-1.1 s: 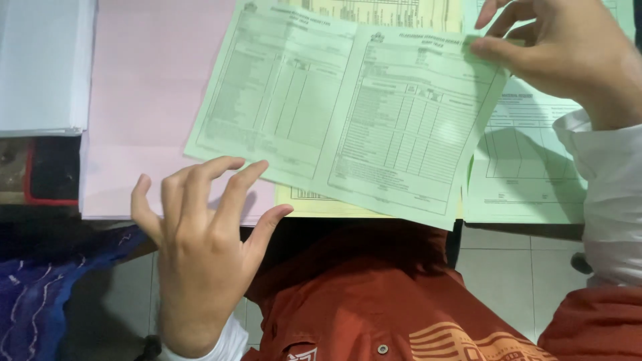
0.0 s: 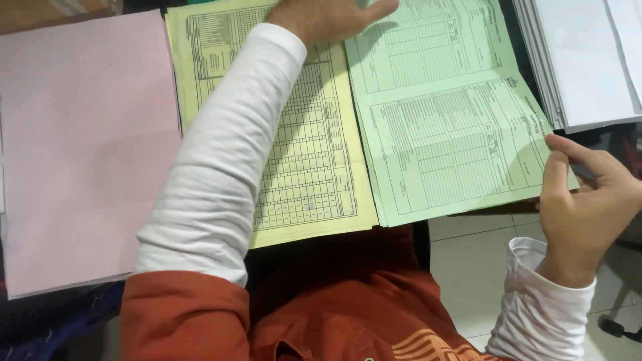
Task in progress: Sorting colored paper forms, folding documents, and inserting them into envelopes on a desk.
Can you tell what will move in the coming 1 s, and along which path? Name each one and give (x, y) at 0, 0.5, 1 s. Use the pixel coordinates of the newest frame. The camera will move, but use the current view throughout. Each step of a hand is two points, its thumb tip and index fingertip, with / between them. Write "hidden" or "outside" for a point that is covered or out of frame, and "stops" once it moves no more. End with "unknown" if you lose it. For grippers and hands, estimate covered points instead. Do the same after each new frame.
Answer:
right hand: (565, 154)/(552, 133) (444, 182)/(448, 159) (431, 169)/(429, 158)

